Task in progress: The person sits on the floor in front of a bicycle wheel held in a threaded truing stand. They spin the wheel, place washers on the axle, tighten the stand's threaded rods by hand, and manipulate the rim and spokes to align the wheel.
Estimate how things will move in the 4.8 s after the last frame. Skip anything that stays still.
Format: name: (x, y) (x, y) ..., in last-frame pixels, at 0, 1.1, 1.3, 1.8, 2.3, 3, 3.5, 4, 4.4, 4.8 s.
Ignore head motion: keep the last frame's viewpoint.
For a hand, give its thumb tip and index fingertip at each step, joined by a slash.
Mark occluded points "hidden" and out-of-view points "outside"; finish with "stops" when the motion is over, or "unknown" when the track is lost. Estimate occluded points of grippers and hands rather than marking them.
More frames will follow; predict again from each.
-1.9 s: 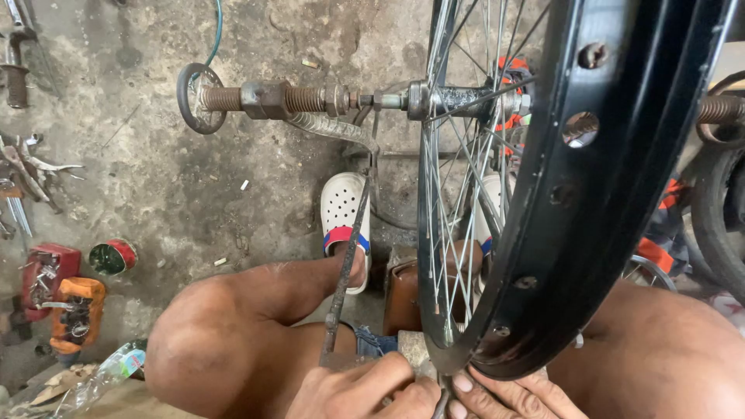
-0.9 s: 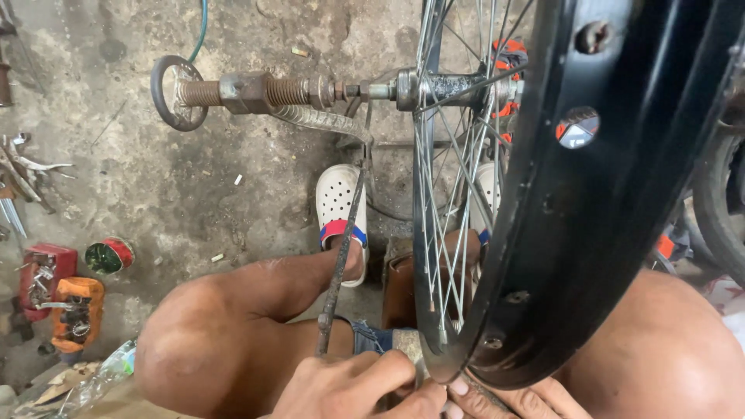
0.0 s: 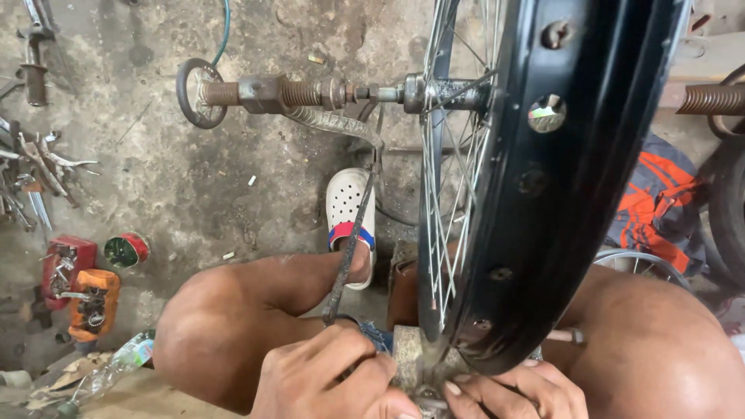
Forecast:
black spoked bicycle wheel: (530, 163) (530, 163) (530, 163) (518, 121) (519, 115) (518, 125) (518, 127) (521, 128) (494, 135) (449, 137)
round metal spoke wrench: hidden hidden (306, 218) (319, 214) (330, 211) (345, 212) (345, 205) (347, 203) (388, 257) (405, 271)
left hand: (410, 397)/(387, 369) (338, 189)/(313, 186) (374, 246)/(378, 225) (427, 345)/(409, 333) (348, 243)/(374, 206) (371, 240)/(380, 200) (371, 222)/(380, 191) (362, 208)/(383, 191) (393, 254)/(401, 240) (422, 275)/(429, 280)
right hand: (454, 376)/(447, 383) (585, 308)/(574, 266) (622, 236)/(597, 211) (510, 222)/(516, 215) (536, 205)/(513, 188) (504, 230)/(507, 225) (477, 233)/(481, 231) (489, 235)/(488, 236) (481, 240)/(469, 236) (465, 278)/(445, 234)

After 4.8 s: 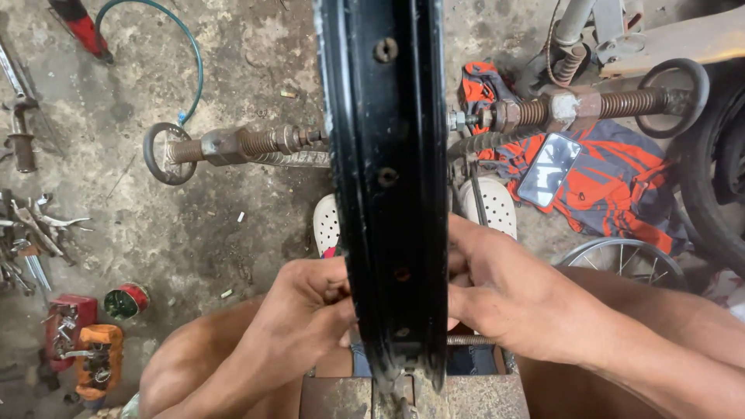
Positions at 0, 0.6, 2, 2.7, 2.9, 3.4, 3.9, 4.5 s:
black spoked bicycle wheel: (390, 175) (319, 177) (323, 177) (450, 171) (457, 169) (459, 172) (462, 170) (440, 177)
round metal spoke wrench: (372, 300) (399, 315) (407, 308) (412, 299) (413, 301) (411, 307) (409, 311) hidden
left hand: (384, 304)/(391, 307) (376, 301)/(375, 284) (399, 340)/(396, 311) (411, 290)/(400, 274) (414, 291)/(399, 278) (416, 296)/(399, 284) (410, 295)/(391, 283) (398, 304)/(380, 301)
right hand: (418, 303)/(402, 261) (406, 293)/(407, 260) (408, 318)/(433, 294) (425, 307)/(415, 296) (443, 311)/(430, 300) (433, 313)/(426, 300) (437, 305)/(443, 302) (443, 307)/(435, 293)

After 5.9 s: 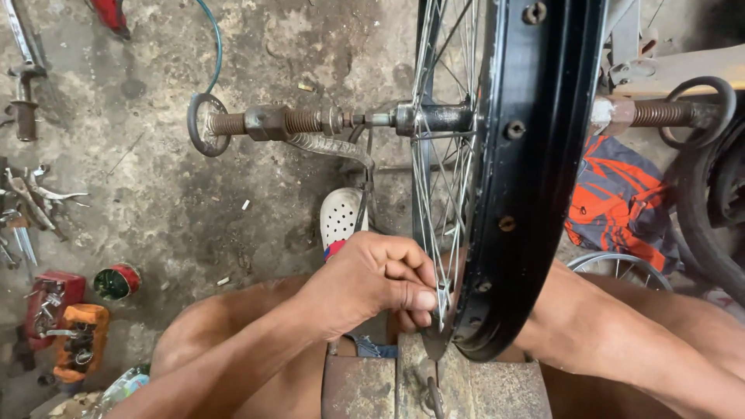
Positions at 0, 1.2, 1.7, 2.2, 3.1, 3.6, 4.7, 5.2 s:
black spoked bicycle wheel: (503, 163) (477, 174) (455, 177) (415, 181) (389, 187) (353, 186) (389, 170) (341, 160)
left hand: (429, 295)/(431, 287) (439, 285)/(421, 281) (449, 294)/(435, 293) (446, 284)/(441, 296) (432, 323)/(418, 312) (436, 316)/(425, 307) (431, 309)/(445, 281) unknown
right hand: (459, 317)/(456, 305) (465, 305)/(450, 293) (474, 320)/(443, 297) (456, 314)/(450, 317) (454, 314)/(448, 308) (458, 309)/(449, 303) (457, 237)/(446, 246) (435, 247)/(464, 235)

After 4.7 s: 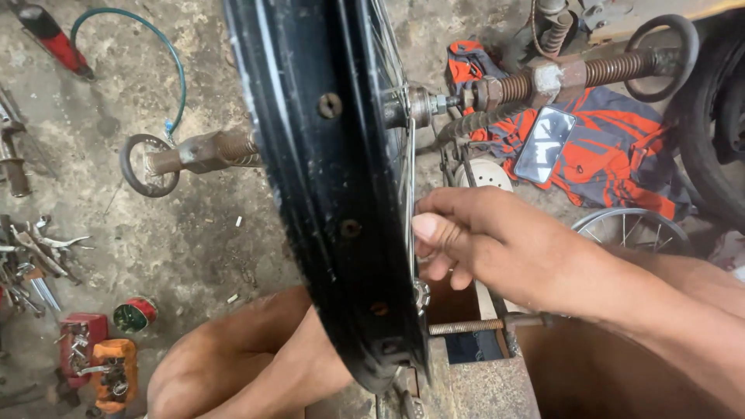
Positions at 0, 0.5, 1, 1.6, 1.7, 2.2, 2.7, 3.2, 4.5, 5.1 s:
black spoked bicycle wheel: (338, 180) (283, 181) (294, 170) (286, 175) (285, 175) (277, 177) (287, 185) (431, 170) (456, 154) (468, 165)
round metal spoke wrench: (419, 294) (412, 291) (404, 287) (401, 318) (402, 318) (402, 322) (402, 318) (398, 294) (411, 283) (417, 296)
right hand: (416, 238)/(412, 247) (393, 252)/(426, 233) (407, 244)/(437, 232) (406, 261)/(443, 253) (408, 270)/(436, 260) (405, 279)/(412, 284) (423, 304)/(434, 314) (443, 311)/(409, 301) (446, 270)/(438, 277) (439, 303)/(431, 289)

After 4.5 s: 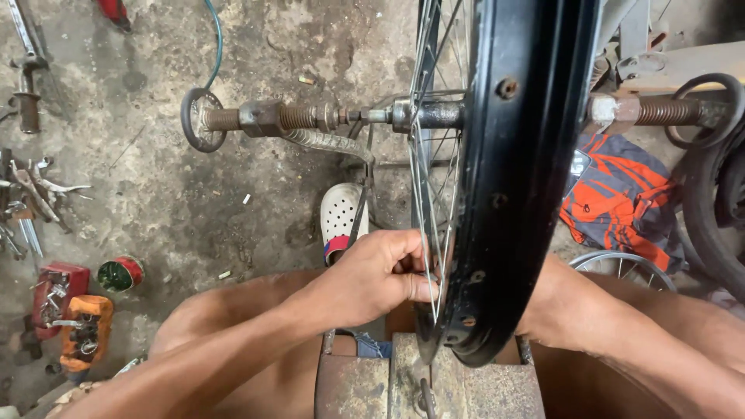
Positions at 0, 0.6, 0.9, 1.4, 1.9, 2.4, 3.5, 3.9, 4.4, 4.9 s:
black spoked bicycle wheel: (501, 163) (514, 175) (518, 170) (523, 172) (516, 167) (467, 173) (524, 179) (509, 179) (522, 178) (454, 179)
round metal spoke wrench: (433, 283) (437, 296) (431, 302) (433, 300) (435, 297) hidden (438, 301) (433, 299) (434, 302) hidden
left hand: (436, 292)/(427, 280) (430, 291)/(412, 290) (428, 289)/(410, 271) (414, 291)/(400, 284) (421, 297)/(414, 282) (416, 306)/(416, 301) (436, 302)/(428, 300) (436, 304)/(421, 304) (435, 302)/(424, 307) (420, 302)/(409, 319)
right hand: (470, 276)/(459, 281) (460, 306)/(452, 292) (451, 303)/(455, 283) (452, 299)/(459, 284) (450, 293)/(454, 282) (462, 320)/(460, 313) (459, 332)/(432, 303) (472, 314)/(465, 307) (455, 324)/(449, 303) (448, 295)/(446, 293)

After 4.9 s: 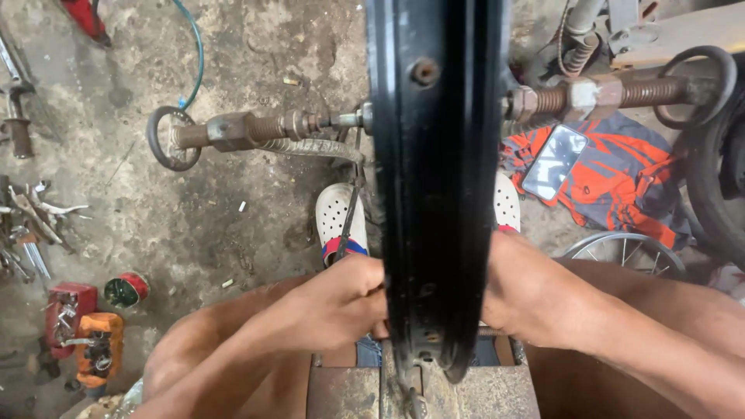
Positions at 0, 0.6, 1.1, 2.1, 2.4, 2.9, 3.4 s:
black spoked bicycle wheel: (436, 175) (357, 171) (476, 170) (450, 169) (467, 169) (451, 171) (403, 181)
round metal spoke wrench: hidden hidden hidden (395, 277) (377, 262) (385, 289) hidden
left hand: (407, 302)/(397, 320) (405, 328)/(406, 305) (418, 325)/(407, 322) (392, 278)/(392, 283) (370, 263)/(373, 252) (379, 289)/(382, 278) (380, 294)/(384, 290)
right hand: (434, 294)/(433, 292) (437, 307)/(431, 302) (423, 320)/(438, 315) (452, 278)/(437, 281) (431, 294)/(428, 287) (440, 290)/(450, 283) (439, 252)/(428, 256)

